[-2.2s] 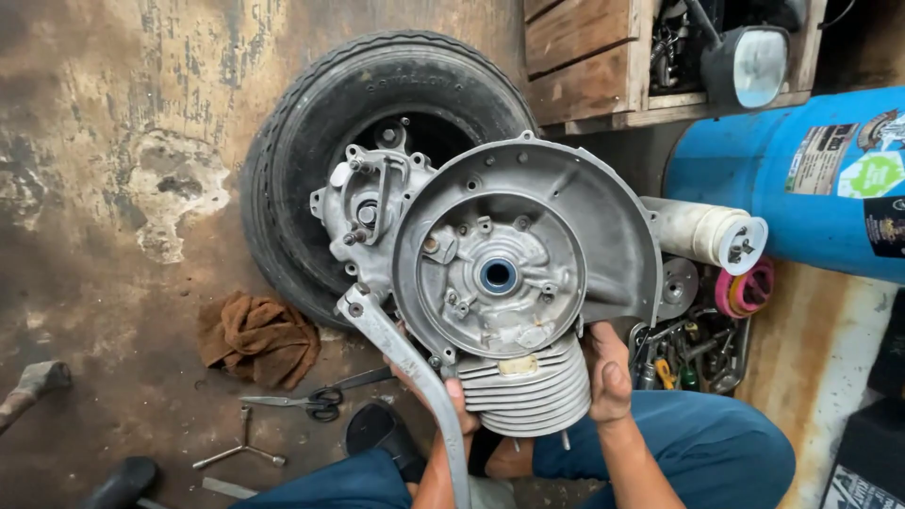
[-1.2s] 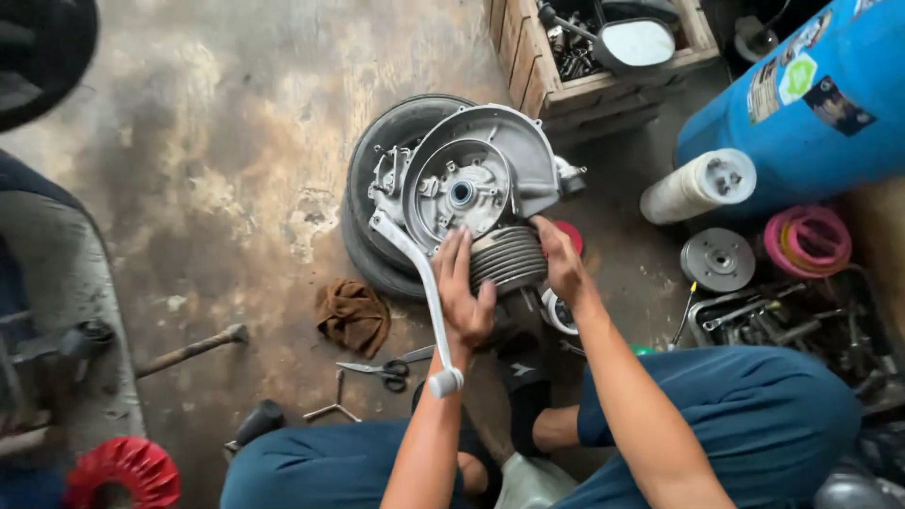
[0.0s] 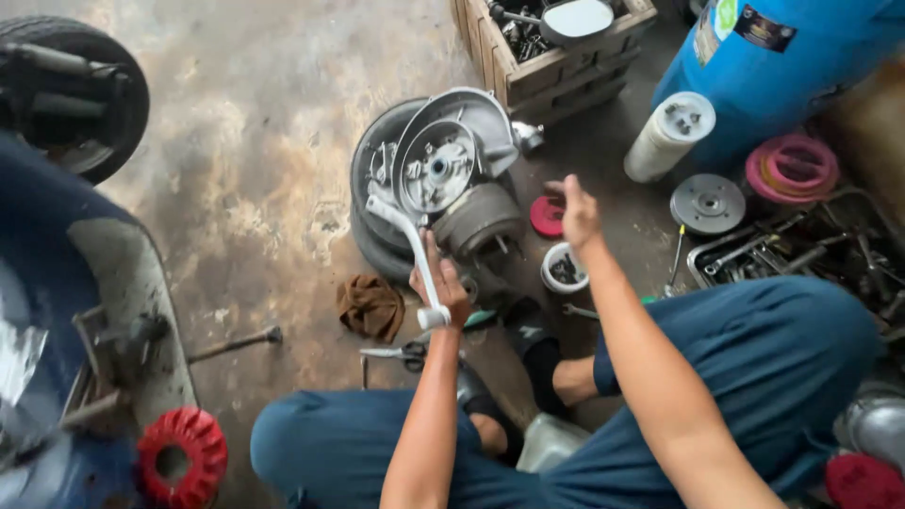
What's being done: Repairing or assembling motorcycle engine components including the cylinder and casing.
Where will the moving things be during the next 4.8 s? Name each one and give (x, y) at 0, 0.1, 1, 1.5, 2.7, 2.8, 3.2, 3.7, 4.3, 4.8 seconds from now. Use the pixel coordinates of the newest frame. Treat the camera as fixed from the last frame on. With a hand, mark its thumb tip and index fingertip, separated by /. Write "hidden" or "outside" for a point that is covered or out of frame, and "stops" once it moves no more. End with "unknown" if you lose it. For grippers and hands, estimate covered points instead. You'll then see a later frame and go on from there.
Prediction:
silver engine casing with finned cylinder and kick-start lever: (444, 178) (446, 177) (440, 183) (448, 197) (447, 187) (445, 184) (450, 187) (441, 173) (446, 173) (447, 170)
left hand: (449, 256)/(433, 226) (443, 269)/(429, 245) (381, 236)/(376, 240) (410, 231)/(382, 238) (424, 219)/(383, 221) (412, 218)/(387, 225) (395, 251)/(392, 251) (425, 210)/(384, 210) (425, 213)/(387, 215) (423, 209)/(371, 204)
right hand: (568, 175)/(545, 183) (594, 182)/(570, 191) (544, 197)/(533, 203) (534, 165)/(535, 168) (487, 176)/(476, 167) (485, 179)/(473, 170) (531, 189)/(518, 180) (528, 237)/(519, 225) (473, 209)/(473, 199) (514, 193)/(516, 193)

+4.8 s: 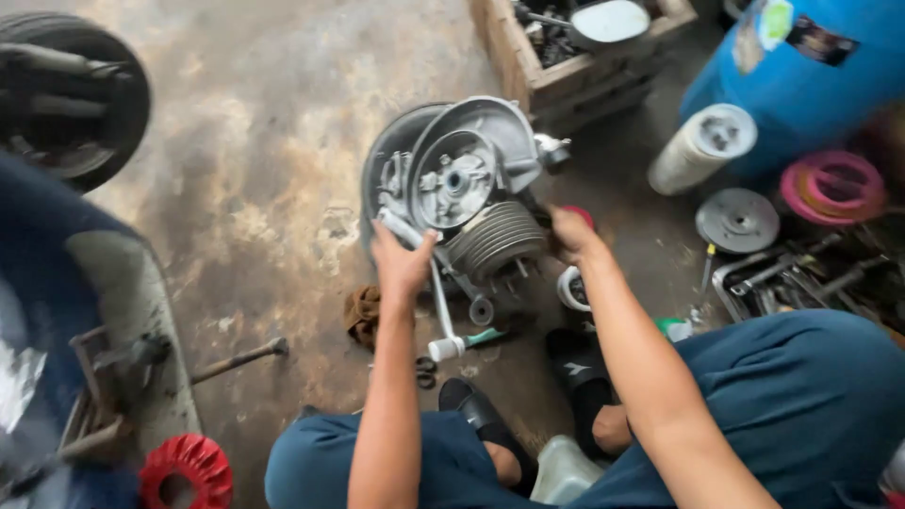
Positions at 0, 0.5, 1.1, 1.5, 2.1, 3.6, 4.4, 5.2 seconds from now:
silver engine casing with finned cylinder and kick-start lever: (461, 192) (479, 218) stops
round finned aluminium cylinder head: (737, 222) (737, 222) (737, 222) (737, 222) (752, 239) (627, 384) (552, 373) (535, 359)
left hand: (436, 235)/(382, 227) (454, 206)/(407, 181) (625, 249)/(587, 187) (713, 222)/(685, 182) (730, 236)/(699, 228) (591, 370)/(580, 345) (496, 376)/(513, 343) (484, 360)/(502, 331)
right hand: (529, 215)/(531, 215) (605, 210)/(603, 213) (720, 185)/(719, 178) (672, 203)/(668, 206) (772, 252)/(794, 255) (715, 401)/(685, 345) (606, 349)/(572, 326) (551, 372)/(559, 318)

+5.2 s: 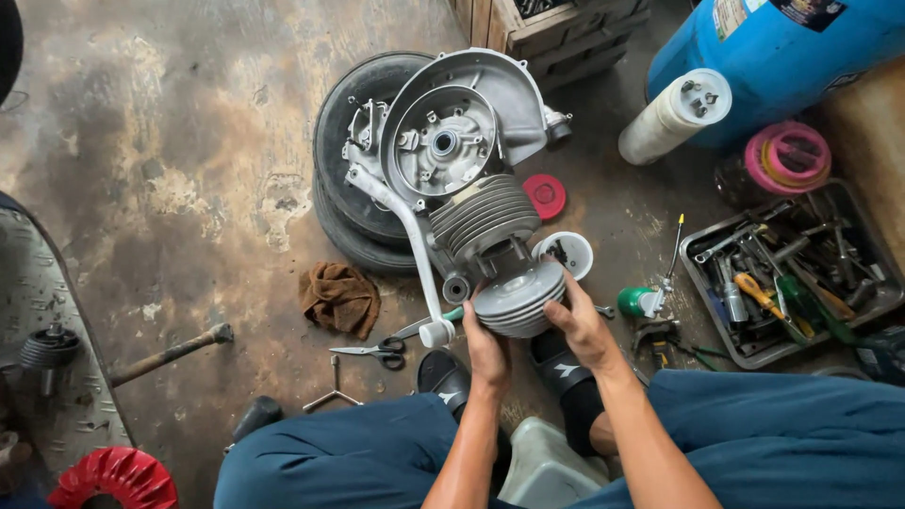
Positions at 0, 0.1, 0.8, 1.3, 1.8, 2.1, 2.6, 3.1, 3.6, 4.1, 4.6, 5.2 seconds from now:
round finned aluminium cylinder head: (519, 297) (516, 295) (514, 282) (520, 279) (519, 280) (522, 279) (514, 279) (515, 278) (518, 275) stops
left hand: (467, 300)/(483, 271) (465, 299)/(483, 269) (465, 282)/(506, 272) (460, 274)/(507, 266) (459, 270)/(505, 266) (462, 270)/(505, 268) (456, 253)/(490, 278) (456, 254)/(485, 278) (455, 275)/(472, 277) (446, 236)/(404, 215) (437, 252)/(415, 219) (437, 253)/(414, 222)
right hand: (541, 306)/(543, 254) (534, 309)/(543, 255) (508, 286)/(552, 241) (503, 293)/(555, 239) (503, 293)/(559, 241) (509, 285)/(562, 241) (503, 279)/(553, 241) (501, 281)/(556, 242) (478, 290)/(565, 237) stops

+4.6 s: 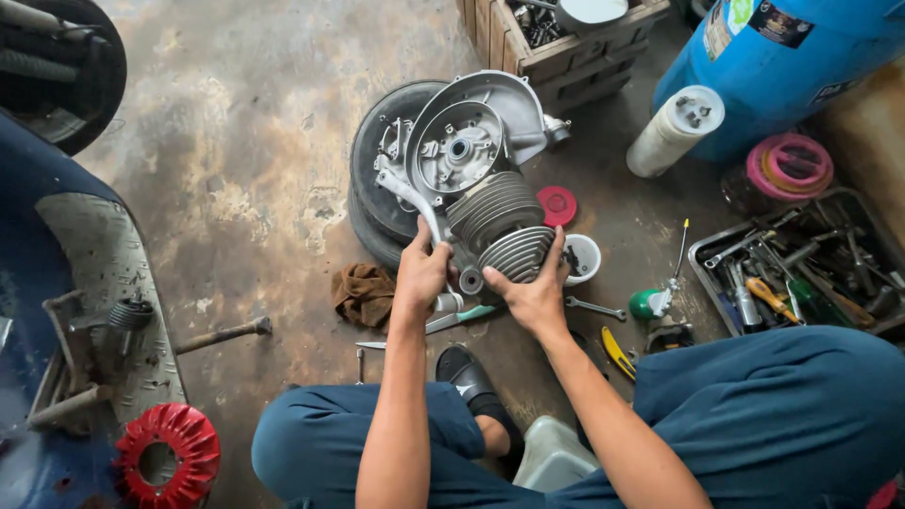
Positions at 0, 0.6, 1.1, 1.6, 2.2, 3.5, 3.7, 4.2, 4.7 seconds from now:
round finned aluminium cylinder head: (519, 254) (519, 259) (517, 253) (515, 270) (524, 275) (524, 280) (526, 279) stops
left hand: (447, 246)/(428, 220) (447, 247)/(427, 222) (459, 159)/(422, 146) (518, 201)/(532, 128) (524, 207)/(537, 136) stops
right hand: (483, 271)/(561, 227) (481, 272)/(558, 229) (481, 269)/(560, 225) (486, 281)/(557, 237) (501, 295)/(568, 249) (502, 293)/(572, 249) (498, 294)/(567, 248) (493, 284)/(561, 238) (499, 289)/(569, 247)

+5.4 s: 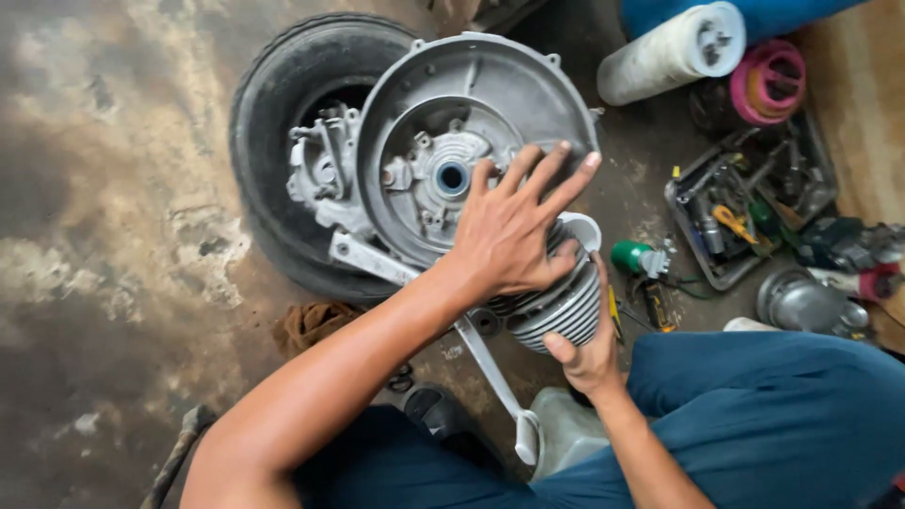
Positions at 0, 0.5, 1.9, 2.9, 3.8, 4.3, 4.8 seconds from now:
silver engine casing with finned cylinder and kick-start lever: (455, 189) (458, 187) (474, 203) (489, 187) (477, 177) (477, 160) (470, 168)
round finned aluminium cylinder head: (559, 311) (562, 306) (555, 303) (574, 310) (575, 306) (567, 291) (562, 296)
left hand: (567, 246)/(593, 158) (562, 242)/(591, 157) (433, 235)/(410, 175) (505, 298)/(477, 271) (515, 314)/(475, 273) (505, 298)/(471, 261) (483, 297)/(463, 267)
right hand: (533, 345)/(589, 257) (536, 339)/(594, 248) (577, 295)/(582, 206) (579, 266)/(552, 219) (614, 235)/(568, 201) (608, 223)/(569, 197) (611, 197)/(558, 190)

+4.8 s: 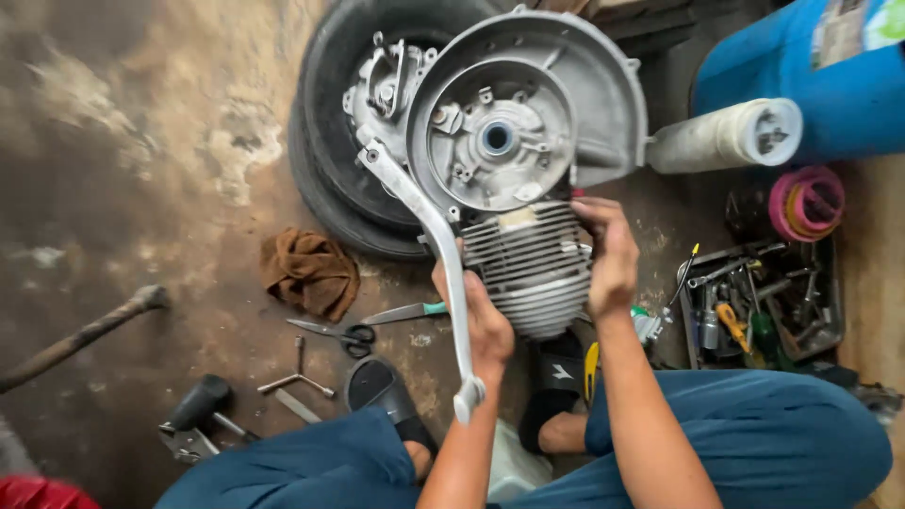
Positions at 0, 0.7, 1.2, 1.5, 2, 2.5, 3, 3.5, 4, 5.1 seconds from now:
round finned aluminium cylinder head: (543, 305) (558, 333) (554, 313) (548, 303) (556, 308) (555, 309) (549, 305) (537, 276) (551, 292) (546, 287)
left hand: (466, 275)/(460, 244) (533, 301)/(483, 271) (586, 306)/(485, 286) (548, 275)/(476, 267) (549, 286)/(509, 272) (548, 297)/(509, 284) (514, 283)/(506, 267) (498, 265)/(506, 243) (514, 277)/(525, 251) (444, 271)/(442, 250)
right hand: (623, 224)/(575, 206) (603, 245)/(579, 224) (590, 274)/(583, 244) (587, 275)/(582, 248) (602, 283)/(594, 252) (599, 276)/(596, 249) (644, 264)/(631, 245) (640, 277)/(628, 259) (651, 289)/(636, 269) (618, 312)/(602, 285)

